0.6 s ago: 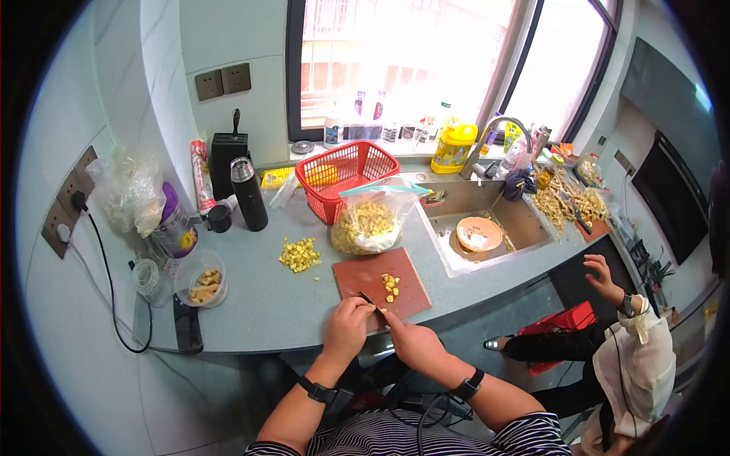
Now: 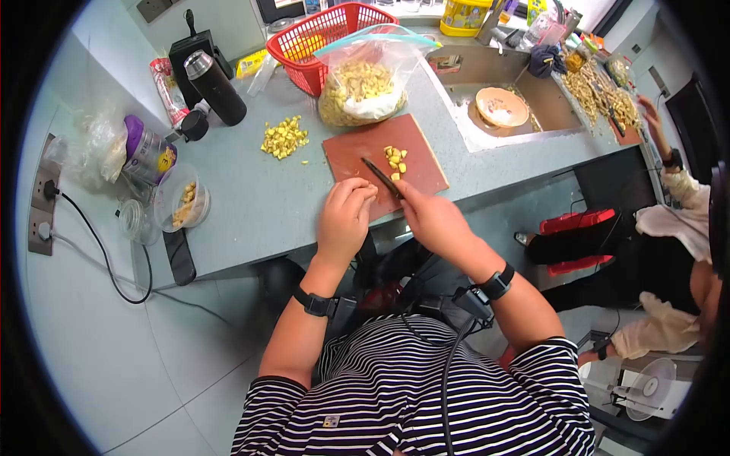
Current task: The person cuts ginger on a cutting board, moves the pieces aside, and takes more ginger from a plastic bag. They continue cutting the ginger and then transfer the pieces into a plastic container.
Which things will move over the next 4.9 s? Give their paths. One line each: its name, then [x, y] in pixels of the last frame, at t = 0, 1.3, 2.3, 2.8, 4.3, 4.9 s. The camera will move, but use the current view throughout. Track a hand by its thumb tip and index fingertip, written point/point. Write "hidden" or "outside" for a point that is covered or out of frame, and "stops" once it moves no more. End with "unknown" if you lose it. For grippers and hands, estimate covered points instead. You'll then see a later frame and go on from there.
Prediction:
small dark-bladed knife: [383, 179] [386, 193] [381, 193] [367, 179] [377, 191] [377, 186]
right hand: [403, 204]/[399, 184] [405, 224]/[397, 196] [400, 221]/[395, 198] [390, 211]/[386, 189] [394, 219]/[389, 200] [396, 214]/[393, 194]

